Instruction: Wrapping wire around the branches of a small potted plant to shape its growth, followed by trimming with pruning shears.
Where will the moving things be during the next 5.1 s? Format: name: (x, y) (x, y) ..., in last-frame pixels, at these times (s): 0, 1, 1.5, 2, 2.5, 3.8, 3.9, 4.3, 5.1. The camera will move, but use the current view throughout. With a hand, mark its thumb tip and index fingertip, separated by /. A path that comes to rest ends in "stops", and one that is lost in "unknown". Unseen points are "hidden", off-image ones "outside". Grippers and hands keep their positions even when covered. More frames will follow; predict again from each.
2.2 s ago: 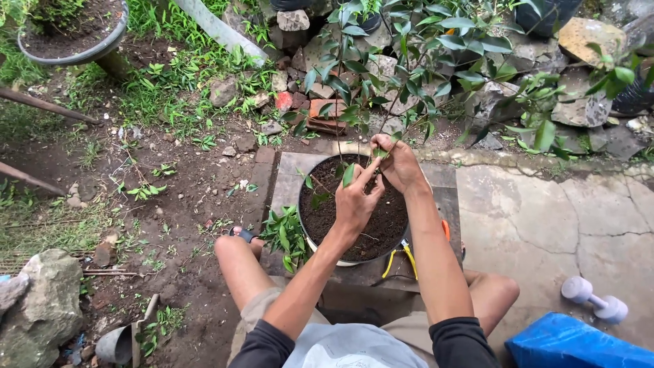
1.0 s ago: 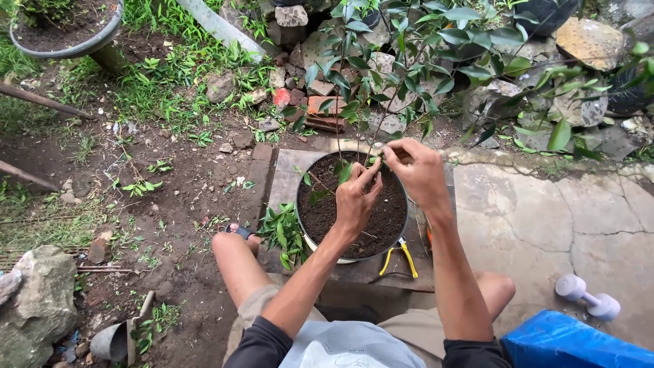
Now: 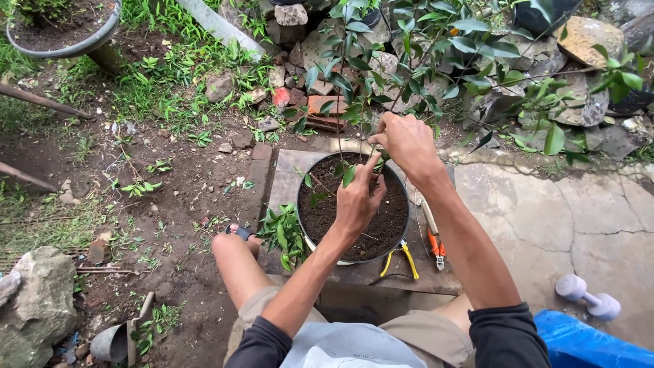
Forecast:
yellow-handled pruning shears: (400, 254) (400, 254) (400, 254) (396, 255) (418, 247) (435, 227) (437, 228) (432, 227) (429, 223)
left hand: (379, 181)/(379, 156) (379, 176)/(374, 145) (378, 176)/(372, 146) (377, 175)/(371, 144) (379, 176)/(369, 145) (400, 198)/(399, 169) (401, 196)/(403, 176) (389, 189)/(392, 184) (376, 199)/(381, 198)
right hand: (373, 144)/(377, 143) (395, 155)/(390, 149) (420, 159)/(422, 152) (406, 262)/(413, 259) (416, 272)/(416, 250) (441, 254)/(413, 242) (442, 254)/(412, 242) (440, 251)/(411, 242) (438, 245)/(412, 238)

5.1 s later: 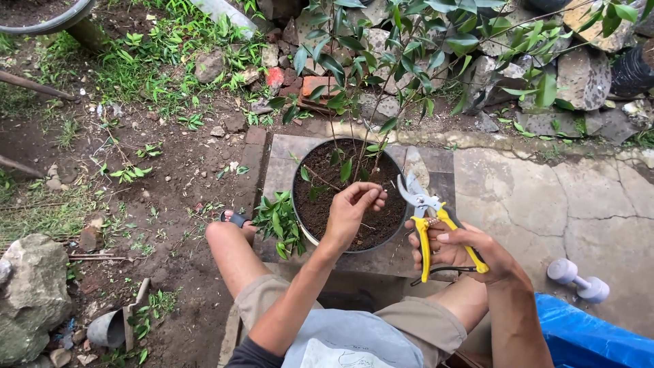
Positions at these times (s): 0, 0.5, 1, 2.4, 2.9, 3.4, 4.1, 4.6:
yellow-handled pruning shears: (431, 218) (417, 180) (412, 175) (427, 179) (437, 157) (429, 146) (441, 156) (428, 179)
left hand: (376, 191)/(381, 189) (394, 255)/(392, 257) (379, 256)/(386, 238) (361, 193)/(363, 186) (382, 131)/(388, 115) (385, 118)/(387, 114) (375, 140)/(376, 133) (401, 223)/(404, 221)
right hand: (440, 239)/(412, 232) (413, 183)/(399, 191) (409, 172)/(399, 186) (417, 184)/(420, 190) (437, 170)/(454, 138) (430, 156)/(441, 129) (420, 172)/(438, 170) (417, 161)/(406, 186)

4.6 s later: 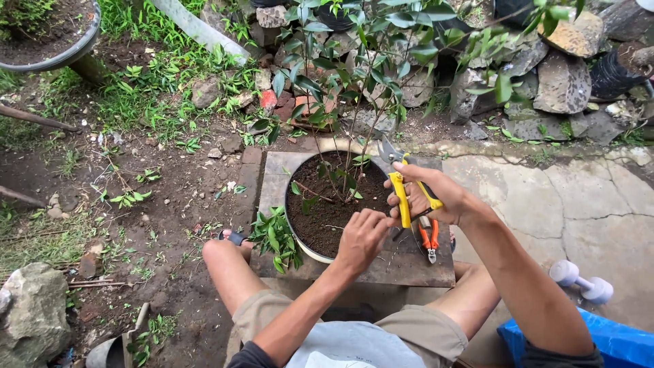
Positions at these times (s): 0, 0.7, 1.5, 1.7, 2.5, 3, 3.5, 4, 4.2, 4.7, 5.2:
yellow-handled pruning shears: (403, 179) (409, 167) (406, 154) (406, 156) (419, 116) (413, 117) (414, 117) (405, 144) (400, 166) (394, 153) (396, 149)
left hand: (388, 226)/(390, 224) (396, 240)/(395, 241) stops
right hand: (395, 164)/(388, 189) (406, 151)/(397, 182) (406, 144)/(396, 169) (406, 148)/(399, 169) (415, 141)/(437, 104) (416, 127)/(433, 106) (437, 116)/(437, 117) (398, 168)/(418, 138) (391, 180)/(406, 160) (387, 166)/(407, 140) (394, 162)/(409, 138)

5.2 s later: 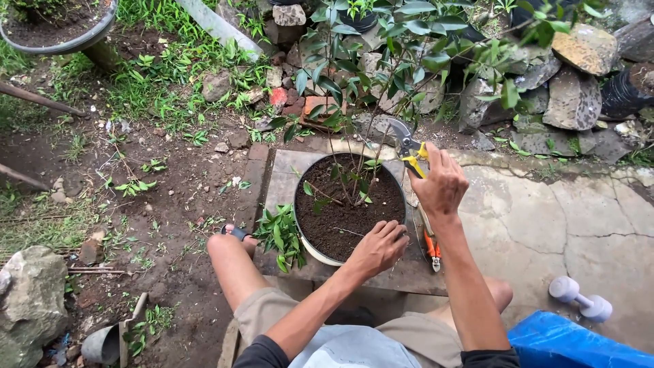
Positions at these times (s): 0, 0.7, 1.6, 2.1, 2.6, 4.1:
yellow-handled pruning shears: (412, 155) (420, 166) (423, 148) (426, 149) (424, 173) (403, 244)
left hand: (403, 244)/(404, 242) (402, 245)/(404, 242) (404, 243)/(403, 243) (404, 242)/(403, 242) (404, 243)/(402, 244) (378, 194)/(373, 181)
right hand: (409, 168)/(426, 146) (405, 176)/(417, 162) (430, 148)/(400, 153) (426, 149)/(412, 154) (415, 187)/(411, 181) (434, 186)/(427, 178)

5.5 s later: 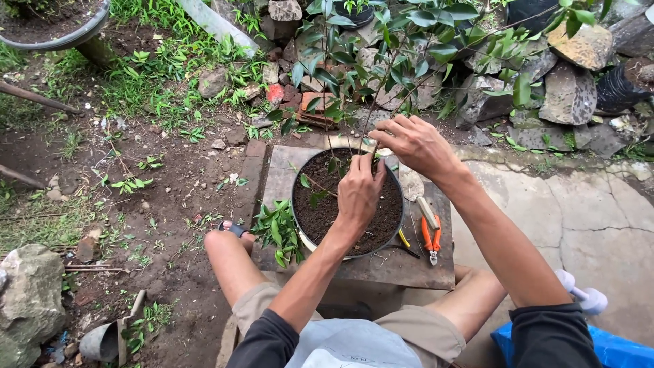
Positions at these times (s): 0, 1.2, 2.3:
left hand: (381, 163)/(373, 158) (373, 154)/(372, 158) (379, 152)/(381, 145)
right hand: (383, 142)/(374, 134) (381, 145)/(381, 151) (390, 144)/(396, 146)

